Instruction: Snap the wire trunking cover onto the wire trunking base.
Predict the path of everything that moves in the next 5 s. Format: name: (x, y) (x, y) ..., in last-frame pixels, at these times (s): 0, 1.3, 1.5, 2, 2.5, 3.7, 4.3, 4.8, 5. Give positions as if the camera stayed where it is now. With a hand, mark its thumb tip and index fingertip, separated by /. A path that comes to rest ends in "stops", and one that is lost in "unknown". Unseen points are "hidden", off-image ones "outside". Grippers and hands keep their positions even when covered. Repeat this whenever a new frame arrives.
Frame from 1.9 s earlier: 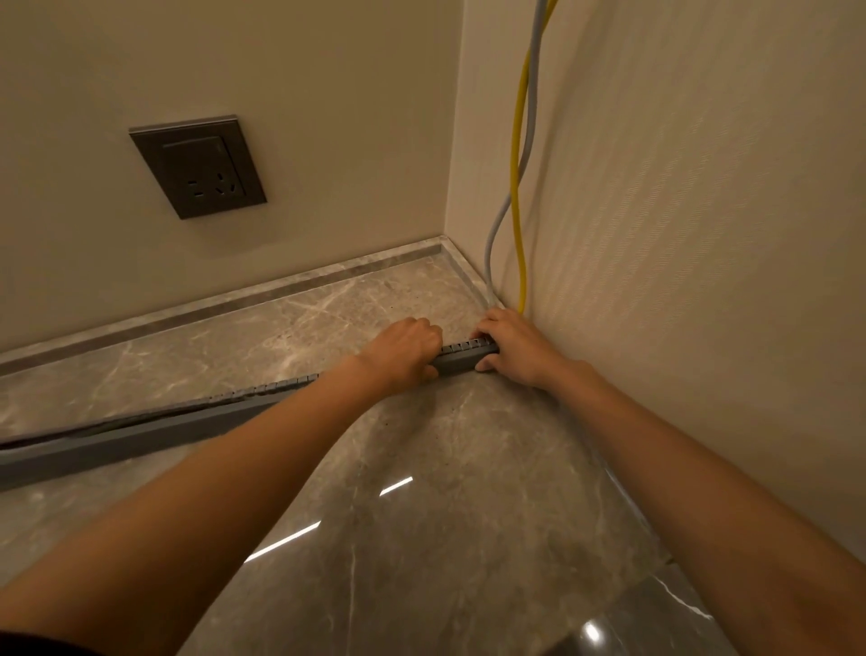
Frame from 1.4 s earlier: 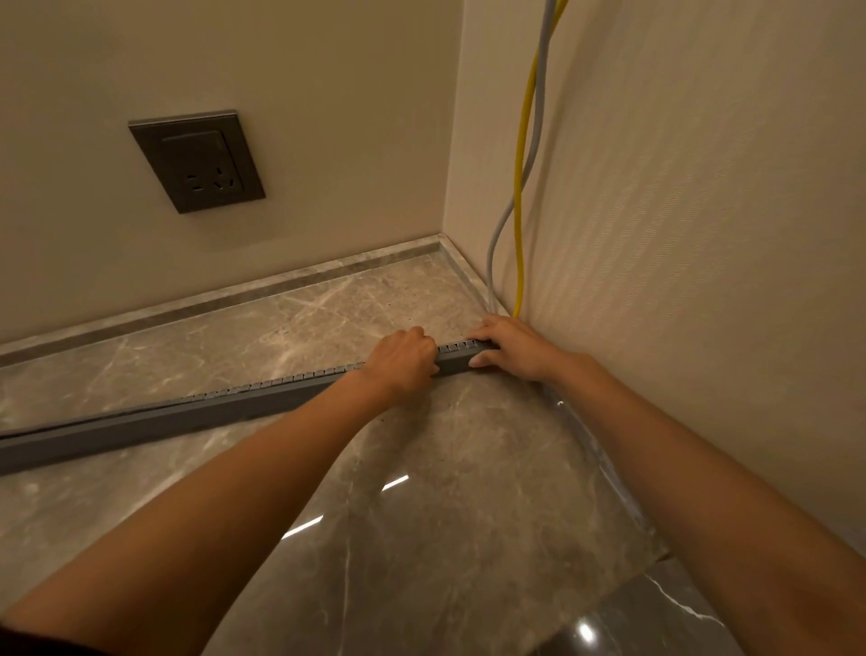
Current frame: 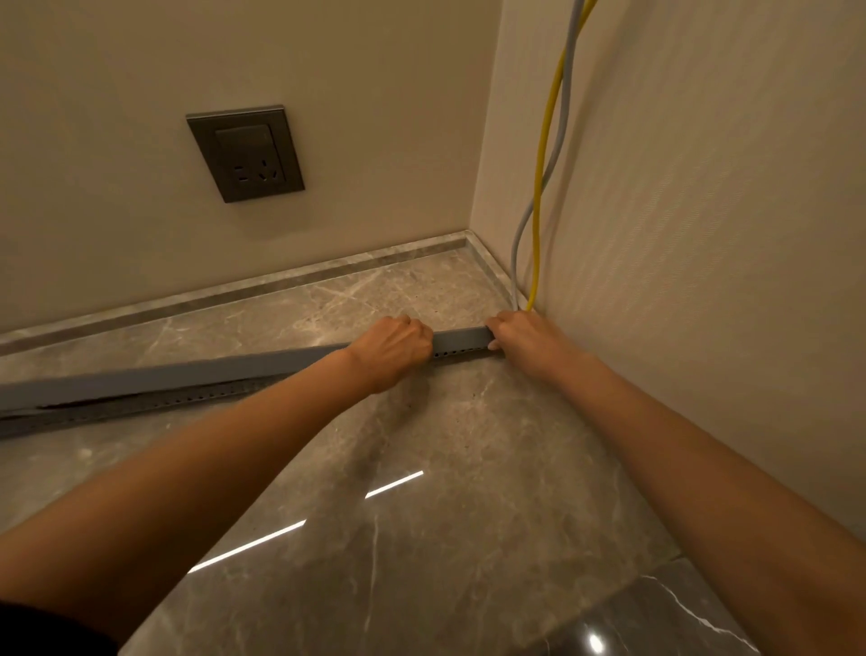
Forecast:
gray trunking cover: (216, 372) (206, 387) (206, 389) (196, 389) (201, 399) (217, 395) (213, 394) (195, 396) (174, 399)
gray slotted trunking base: (210, 394) (206, 400) (206, 404) (189, 404) (207, 378) (217, 374) (213, 371) (195, 375) (174, 377)
left hand: (416, 337)/(423, 326) (421, 339)/(428, 321) (424, 346)/(430, 328) (418, 351)/(414, 334) (420, 349)/(417, 337) (451, 351)/(453, 334) (455, 345)/(447, 335) (412, 358)/(406, 342) (376, 367)/(373, 347)
right hand: (490, 337)/(491, 326) (487, 338)/(491, 324) (489, 341)/(491, 327) (488, 340)/(493, 328) (489, 354)/(487, 330) (484, 349)/(483, 327) (485, 348)/(484, 337) (476, 350)/(480, 327) (428, 359)/(432, 336)

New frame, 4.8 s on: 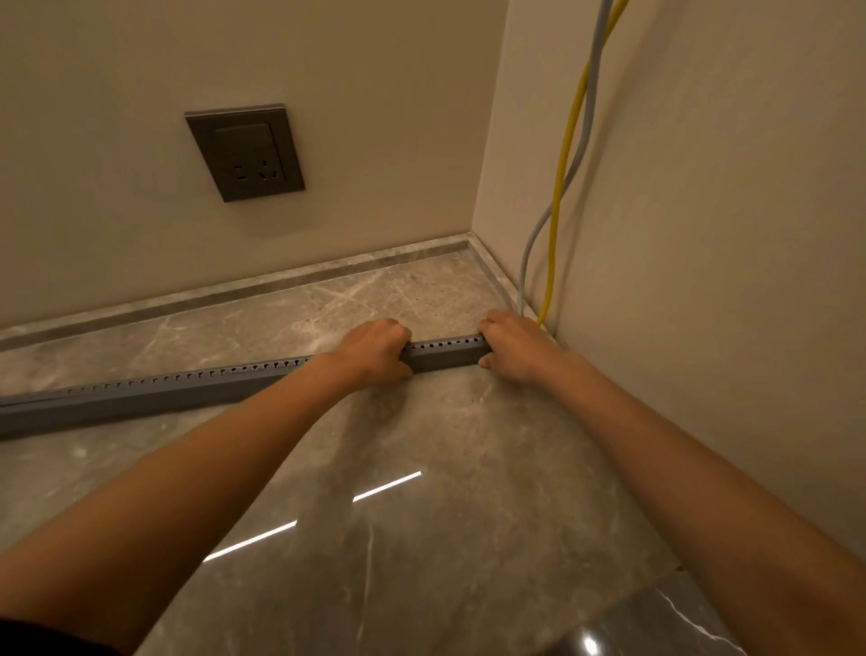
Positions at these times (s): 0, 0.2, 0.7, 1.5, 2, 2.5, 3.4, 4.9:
gray trunking cover: (189, 398) (168, 400) (164, 400) (147, 403) (104, 407) (79, 409) (15, 420) outside
gray slotted trunking base: (189, 376) (168, 378) (164, 379) (146, 383) (101, 386) (76, 387) (13, 397) outside
left hand: (410, 362)/(404, 345) (374, 370)/(371, 350) (373, 366)/(373, 346) (358, 367)/(352, 351) (282, 374)/(287, 357) (245, 384)/(244, 362) (189, 390)/(187, 370) (109, 408)/(115, 383)
right hand: (475, 355)/(479, 332) (426, 363)/(430, 339) (406, 363)/(407, 340) (389, 366)/(397, 352) (314, 374)/(319, 350) (306, 373)/(316, 349) (222, 389)/(234, 367) (147, 400)/(160, 374)

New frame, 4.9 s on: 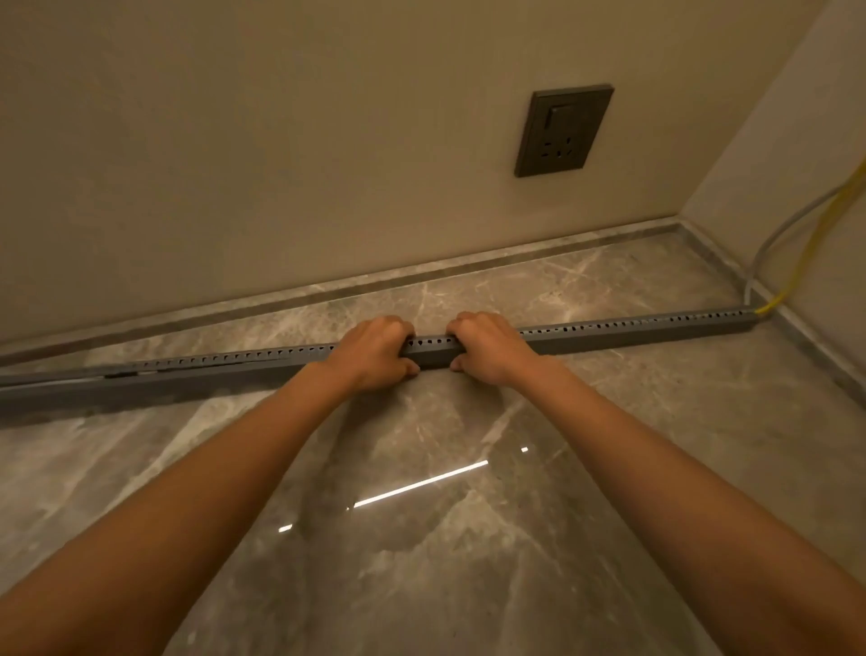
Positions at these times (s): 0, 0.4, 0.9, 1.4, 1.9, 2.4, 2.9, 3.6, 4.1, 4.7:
gray trunking cover: (304, 373) (373, 363) (372, 366) (320, 374) (293, 377) (288, 384) (319, 378) (326, 378) (326, 380) (281, 384)
gray slotted trunking base: (304, 352) (376, 346) (371, 349) (317, 355) (290, 357) (286, 363) (319, 357) (325, 358) (325, 360) (279, 364)
left hand: (419, 361)/(411, 340) (369, 360)/(360, 342) (361, 371)/(355, 347) (299, 374)/(292, 352) (268, 376)/(263, 357) (268, 377)/(266, 359) (179, 389)/(177, 369) (170, 384)/(168, 369) (164, 384)/(158, 370) (68, 398)/(74, 380)
right hand: (450, 356)/(449, 334) (404, 363)/(408, 344) (397, 369)/(402, 345) (324, 372)/(330, 346) (304, 378)/(318, 356) (298, 378)/(311, 361) (212, 387)/(227, 362) (205, 388)/(224, 369) (200, 385)/(222, 372) (113, 398)/(131, 371)

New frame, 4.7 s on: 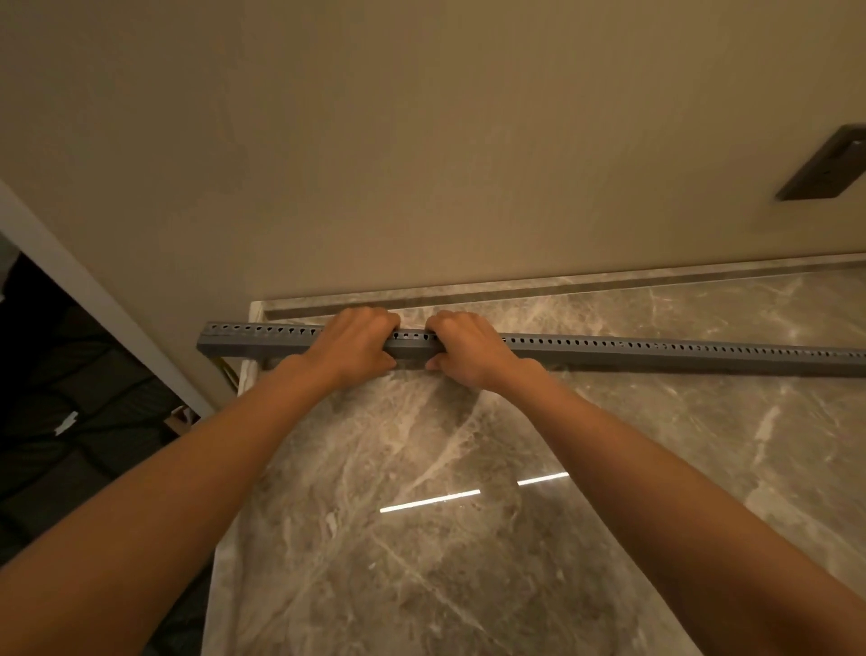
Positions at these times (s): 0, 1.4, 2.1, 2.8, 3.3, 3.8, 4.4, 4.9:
gray trunking cover: (602, 361) (560, 357) (540, 351) (559, 352) (557, 352) (600, 350) (659, 327) (646, 297)
gray slotted trunking base: (602, 344) (559, 339) (539, 335) (558, 333) (559, 334) (600, 333) (659, 340) (645, 310)
left hand: (390, 352)/(387, 337) (318, 347)/(314, 326) (271, 344)/(269, 322) (281, 335)/(284, 311) (516, 343)/(541, 308) (666, 339)/(664, 327) (648, 330)/(640, 313) (630, 303)/(628, 289)
right hand: (425, 356)/(432, 335) (346, 345)/(348, 328) (312, 343)/(322, 329) (333, 342)/(329, 321) (568, 353)/(568, 318) (730, 373)/(718, 331) (761, 337)/(748, 329) (738, 305)/(722, 287)

